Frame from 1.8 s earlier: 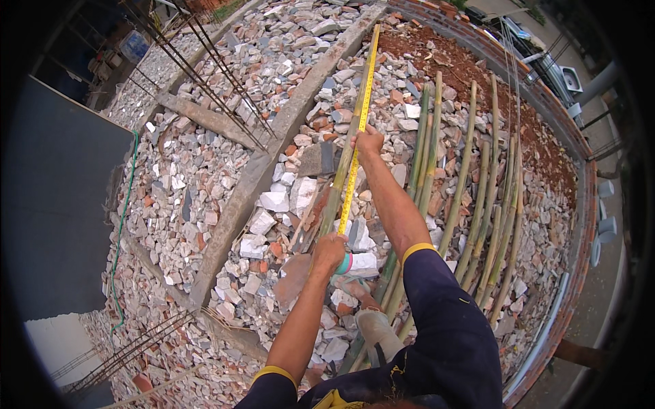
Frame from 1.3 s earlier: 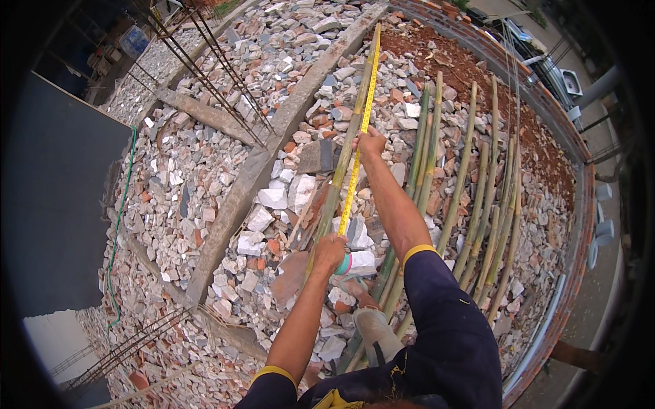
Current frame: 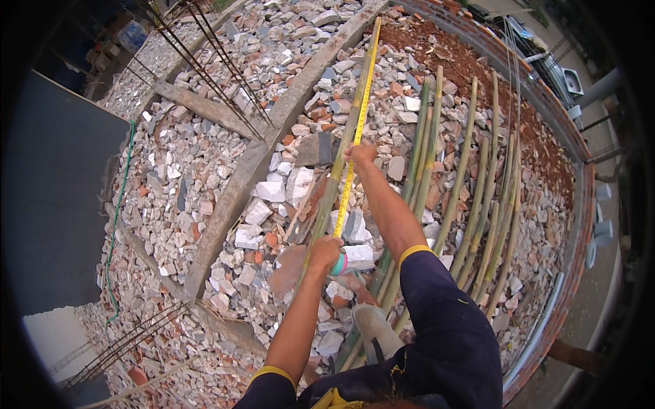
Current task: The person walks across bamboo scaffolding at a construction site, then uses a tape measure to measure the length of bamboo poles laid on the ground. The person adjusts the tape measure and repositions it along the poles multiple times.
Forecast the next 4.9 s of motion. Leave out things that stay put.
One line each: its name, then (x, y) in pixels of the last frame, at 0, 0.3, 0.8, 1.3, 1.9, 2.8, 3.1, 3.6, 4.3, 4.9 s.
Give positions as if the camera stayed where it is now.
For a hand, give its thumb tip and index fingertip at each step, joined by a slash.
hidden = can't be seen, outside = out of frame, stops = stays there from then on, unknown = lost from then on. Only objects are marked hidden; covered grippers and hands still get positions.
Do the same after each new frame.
tape measure with teal case and yellow blade: (337, 263) (320, 264) (306, 265) (306, 265) (308, 266) (314, 267) (317, 263) (307, 283) (302, 303) (299, 315)
left hand: (338, 241)/(339, 244) (324, 243)/(324, 247) (312, 248)/(314, 252) (310, 249)/(313, 253) (313, 250)/(315, 254) (317, 250)/(320, 253) (317, 248)/(320, 252) (309, 266)/(312, 271) (303, 286)/(307, 290) (300, 300)/(304, 305)
right hand: (350, 145)/(356, 139) (345, 168)/(355, 162) (364, 289)/(366, 280) (361, 322)/(360, 314) (363, 320)/(364, 312) (365, 322)/(365, 313) (365, 320)/(365, 313) (364, 323)/(364, 316) (362, 328)/(361, 319) (359, 332)/(359, 323)

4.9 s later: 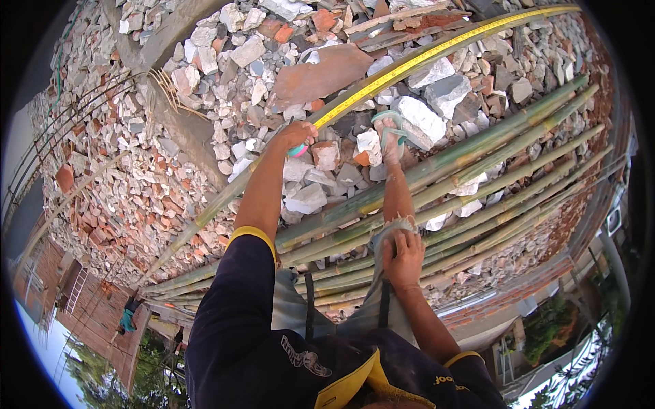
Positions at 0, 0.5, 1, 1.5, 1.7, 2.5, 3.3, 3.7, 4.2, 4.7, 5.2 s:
tape measure with teal case and yellow blade: (298, 148) (294, 154) (292, 157) (287, 161) (287, 162) (284, 166) (265, 183) (250, 193) (242, 203) (235, 207) (237, 204)
left hand: (313, 128)/(313, 137) (307, 136)/(308, 143) (306, 138)/(306, 146) (302, 142)/(302, 149) (301, 143)/(302, 150) (296, 148)/(297, 152) (273, 166)/(275, 170) (256, 178)/(258, 183) (246, 190)/(248, 192) (239, 195)/(241, 196) (235, 201)/(236, 201)
right hand: (390, 244)/(397, 231) (386, 243)/(392, 231) (384, 246)/(389, 233) (382, 246)/(388, 234) (382, 247)/(388, 235) (382, 247)/(386, 235) (380, 244)/(382, 231) (376, 242)/(378, 233) (345, 225)/(338, 212) (283, 182)/(264, 166) (297, 181)/(274, 162)

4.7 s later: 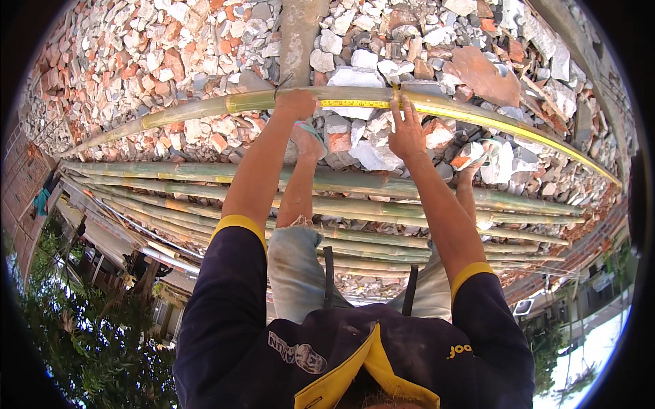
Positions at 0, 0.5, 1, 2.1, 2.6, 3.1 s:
tape measure with teal case and yellow blade: (303, 115) (302, 111) (263, 116) (226, 125) (194, 125) (188, 131)
left hand: (314, 103)/(308, 105) (308, 107)/(301, 107) (268, 109)/(269, 110) (245, 113)/(247, 115) (218, 121)/(218, 118) (213, 125)/(212, 127)
right hand: (398, 131)/(393, 101) (409, 139)/(399, 104) (421, 139)/(408, 106) (422, 136)/(404, 106) (420, 134)/(402, 105) (420, 130)/(402, 104)

